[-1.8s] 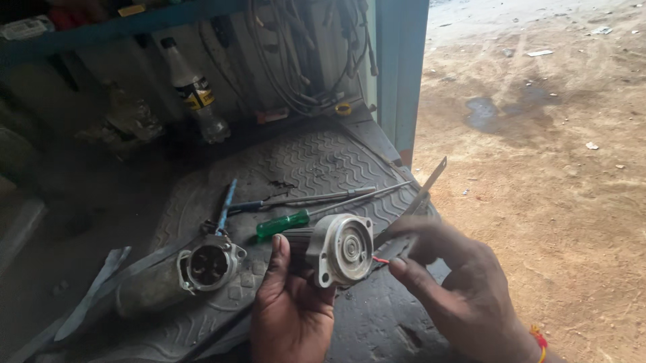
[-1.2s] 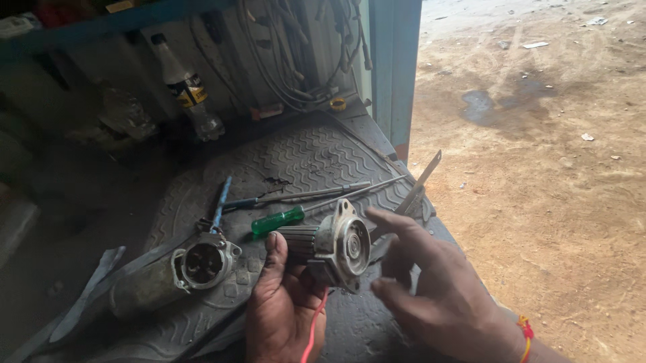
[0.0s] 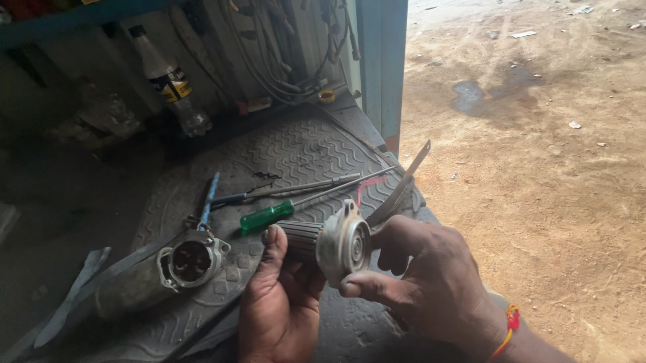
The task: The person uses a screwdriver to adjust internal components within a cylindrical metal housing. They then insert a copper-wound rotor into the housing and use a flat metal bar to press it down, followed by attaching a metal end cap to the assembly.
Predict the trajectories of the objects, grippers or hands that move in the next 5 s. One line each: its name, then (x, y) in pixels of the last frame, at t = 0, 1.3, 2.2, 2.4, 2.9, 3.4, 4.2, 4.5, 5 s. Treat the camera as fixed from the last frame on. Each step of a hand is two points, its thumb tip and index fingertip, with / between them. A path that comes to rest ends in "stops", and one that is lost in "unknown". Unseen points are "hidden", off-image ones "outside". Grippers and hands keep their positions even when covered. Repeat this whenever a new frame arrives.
copper-wound rotor with metal end cap: (325, 245) (322, 243) (324, 247) (324, 250) (310, 200) (298, 168) (307, 171) (304, 175) (358, 265)
left hand: (272, 235)/(289, 229) (266, 231)/(285, 220) (270, 230)/(286, 220) (267, 232)/(280, 222) (273, 186)/(283, 184) (310, 169)/(290, 139) (309, 164)/(271, 118) (317, 171)/(302, 146) (361, 286)/(373, 229)
right hand: (342, 292)/(370, 245) (340, 291)/(376, 247) (343, 295)/(380, 249) (346, 299)/(380, 245) (344, 233)/(346, 214) (345, 138)/(296, 171) (357, 139)/(301, 173) (344, 142)/(298, 179) (361, 203)/(332, 240)

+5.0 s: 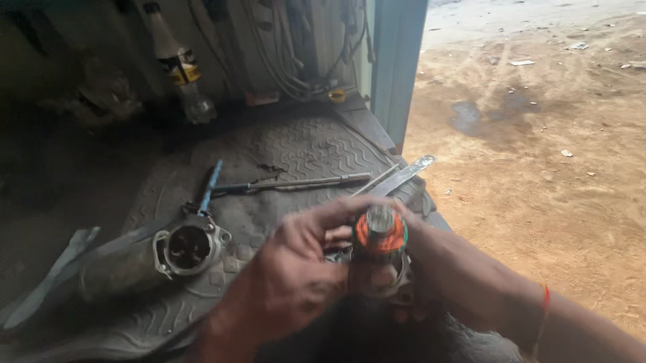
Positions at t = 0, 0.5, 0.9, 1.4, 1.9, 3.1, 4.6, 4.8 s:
copper-wound rotor with metal end cap: (380, 257) (396, 254) (389, 243) (382, 232) (382, 238) (383, 233) stops
flat metal bar: (389, 186) (389, 186) (389, 186) (388, 179) (523, 121) (563, 215) (564, 268) (568, 247)
left hand: (387, 278)/(401, 219) (407, 269)/(402, 215) (393, 257)/(387, 203) (405, 257)/(378, 211) (393, 293)/(378, 213) (406, 288)/(378, 203) (414, 288)/(372, 208) (415, 287)/(367, 207)
right hand: (386, 193)/(348, 231) (456, 194)/(450, 187) (459, 191)/(455, 185) (413, 174)/(397, 163) (559, 160)/(538, 161) (454, 227)/(459, 217) (445, 249)/(455, 251) (443, 237)/(455, 240)

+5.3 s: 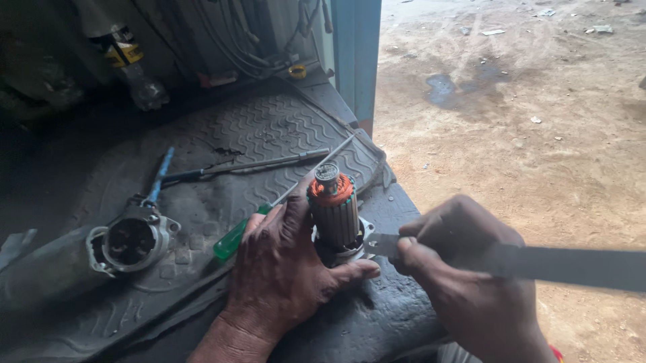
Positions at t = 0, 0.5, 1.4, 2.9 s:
flat metal bar: (525, 262) (525, 214) (524, 232) (542, 250)
left hand: (378, 274)/(315, 164) (355, 279)/(315, 167) (361, 268)/(312, 161) (356, 262)/(325, 187)
right hand: (404, 240)/(414, 242) (401, 212)/(410, 210) (415, 227)/(428, 229) (414, 228)/(430, 235)

